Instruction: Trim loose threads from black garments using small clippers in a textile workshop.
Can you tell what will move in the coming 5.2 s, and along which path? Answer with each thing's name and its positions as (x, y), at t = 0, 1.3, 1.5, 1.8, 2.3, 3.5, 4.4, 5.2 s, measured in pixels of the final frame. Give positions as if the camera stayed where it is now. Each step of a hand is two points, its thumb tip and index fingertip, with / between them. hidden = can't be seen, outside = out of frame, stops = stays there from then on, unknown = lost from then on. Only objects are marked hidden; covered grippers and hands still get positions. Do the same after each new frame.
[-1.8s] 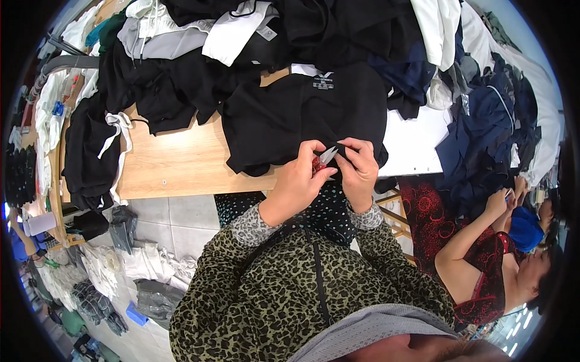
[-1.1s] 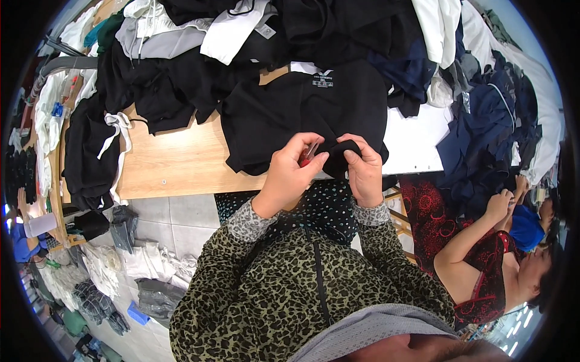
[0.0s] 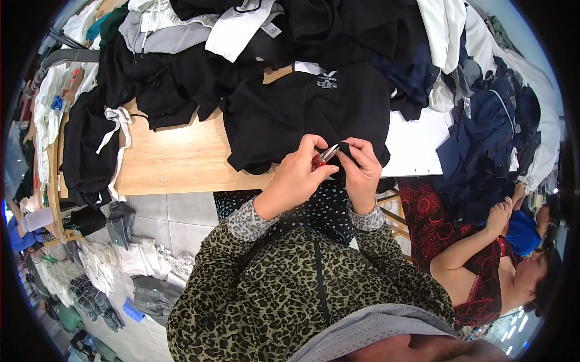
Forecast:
small red thread clippers: (324, 157) (327, 158) (327, 158) (319, 154) hidden (308, 145) (305, 144) (316, 201)
black pants with printed label: (308, 114) (309, 115) (310, 115) (310, 114) (310, 114) (314, 117) (315, 117) (318, 122)
left hand: (333, 168)/(322, 147) (336, 170)/(324, 148) (336, 169)/(325, 149) (331, 163)/(321, 141) (333, 146)/(331, 144) (325, 148)/(323, 149) (319, 147)/(317, 148) (315, 192)/(333, 188)
right hand: (338, 154)/(340, 145) (342, 157)/(344, 152) (343, 157)/(344, 151) (342, 159)/(343, 149) (342, 161)/(340, 152) (374, 132)/(372, 128) (387, 131)/(384, 125) (370, 178)/(394, 154)

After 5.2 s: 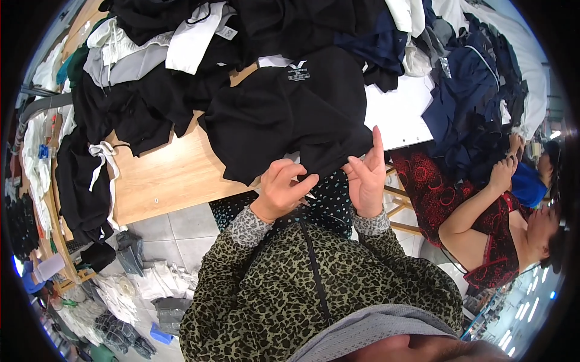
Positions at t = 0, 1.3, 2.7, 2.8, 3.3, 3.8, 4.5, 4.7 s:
small red thread clippers: (303, 193) (290, 175) (308, 179) (308, 180) (297, 180) (298, 180) (298, 181) (309, 166)
left hand: (300, 183)/(316, 177) (310, 178)/(305, 166) (306, 168)/(315, 159) (306, 169)/(313, 161) (297, 172)/(301, 165) (298, 172)/(303, 166) (312, 175)/(311, 168) (328, 160)/(326, 154)
right hand: (352, 158)/(374, 128) (346, 159)/(362, 129) (342, 160)/(373, 130) (343, 160)/(375, 130) (347, 158)/(370, 127) (349, 149)/(370, 125) (343, 155)/(367, 125) (340, 156)/(365, 126)

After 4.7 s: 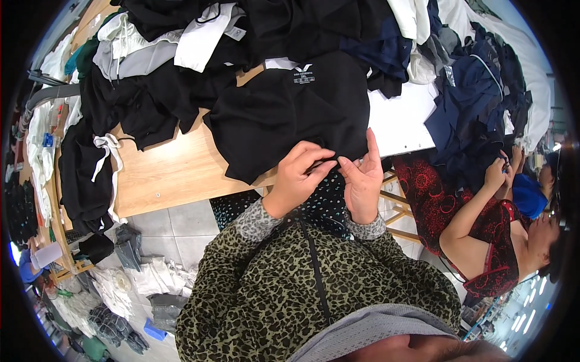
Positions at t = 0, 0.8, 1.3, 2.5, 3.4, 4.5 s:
small red thread clippers: (312, 167) (319, 174) (289, 148) (224, 154) (248, 144) (234, 148)
black pants with printed label: (293, 114) (292, 113) (292, 115) (292, 121) (297, 118) (305, 116)
left hand: (330, 163)/(329, 156) (326, 168)/(329, 153) (305, 147)/(308, 146) (230, 152)/(232, 143) (260, 146)/(251, 130) (247, 145)/(253, 138)
right hand: (343, 158)/(368, 131) (345, 158)/(372, 128) (357, 128)/(352, 142) (270, 187)/(276, 172) (314, 142)/(296, 143) (373, 121)/(359, 111)

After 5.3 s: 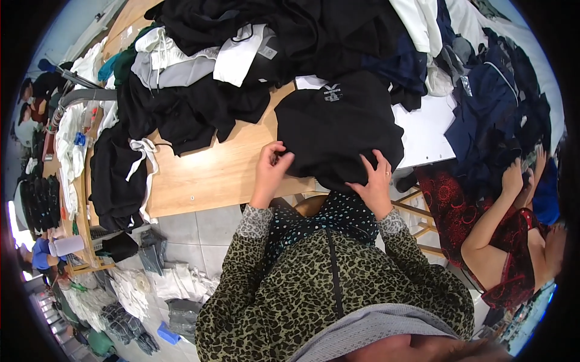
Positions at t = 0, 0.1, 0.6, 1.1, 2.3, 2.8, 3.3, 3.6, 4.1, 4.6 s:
small red thread clippers: (275, 157) (263, 156) (178, 150) (193, 116) hidden (257, 152) (235, 141) (243, 131) (244, 134) (241, 138)
black pants with printed label: (339, 129) (341, 131) (314, 146) (334, 129) (343, 133) (348, 133) (329, 138) (321, 138) stops
left hand: (293, 155)/(286, 148) (313, 173)/(302, 145) (189, 153)/(185, 132) (185, 84)/(181, 77) (331, 194)/(325, 167) (272, 146)/(273, 144) (244, 119)/(246, 123) (251, 111)/(251, 115) (249, 113)/(251, 115) (246, 118)/(249, 118)
right hand: (355, 178)/(365, 157) (366, 179)/(365, 161) (392, 166)/(391, 161) (415, 42)/(420, 27) (350, 151)/(340, 148) (398, 130)/(390, 121) (390, 109)/(378, 105) (372, 102)/(364, 102) (375, 104)/(366, 105) (372, 116)/(374, 104)

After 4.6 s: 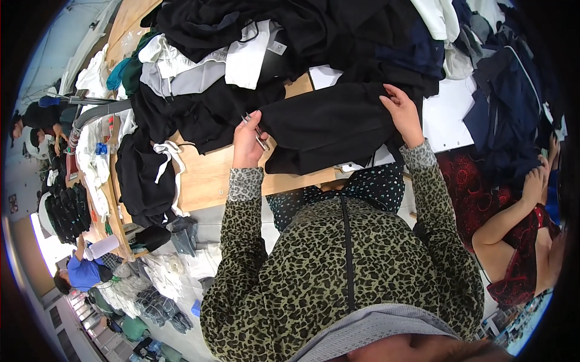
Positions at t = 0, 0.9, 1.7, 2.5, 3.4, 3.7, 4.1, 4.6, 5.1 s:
small red thread clippers: (255, 131) (241, 140) hidden (242, 140) (214, 149) (218, 150) hidden hidden hidden
black pants with printed label: (328, 127) (328, 131) (362, 159) (342, 163) (331, 164) (332, 164) (331, 173) (339, 177) (344, 179)
left hand: (257, 111)/(259, 111) (247, 133)/(248, 125) (312, 147)/(322, 136) (273, 152)/(281, 137) (230, 144)/(230, 129) (234, 145)/(234, 130) (329, 159)/(338, 146) (260, 160)/(265, 139) (270, 162)/(273, 141)
right hand: (382, 99)/(384, 86) (378, 128)/(382, 119) (381, 185)/(367, 177) (395, 181)/(393, 172) (408, 185)/(405, 175) (410, 186)/(405, 176) (340, 177)/(343, 163) (409, 185)/(412, 175) (413, 185)/(417, 182)

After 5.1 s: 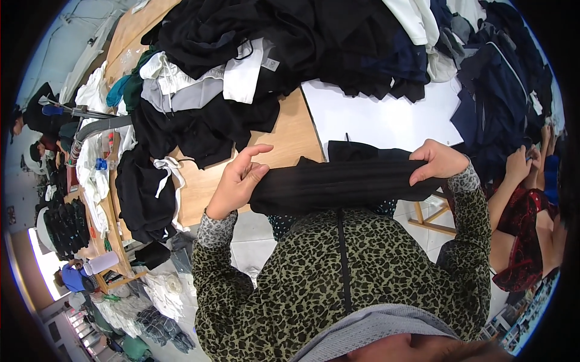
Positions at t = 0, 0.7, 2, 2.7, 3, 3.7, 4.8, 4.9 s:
black pants with printed label: (340, 181) (344, 185) (338, 180) (340, 176) (343, 170) (344, 169) (333, 187) (334, 188)
left hand: (266, 168)/(269, 148) (312, 188)/(314, 186) (313, 202)/(317, 181) (323, 184)/(328, 170) (340, 193)/(345, 176) (340, 189)/(342, 180) (331, 166)/(332, 160) (337, 167)/(338, 164)
right hand: (410, 183)/(414, 180) (387, 189)/(383, 175) (362, 197)/(358, 177) (351, 191)/(352, 182) (356, 191)/(354, 180) (357, 189)/(355, 176) (342, 172)/(342, 167) (340, 174)/(340, 167)

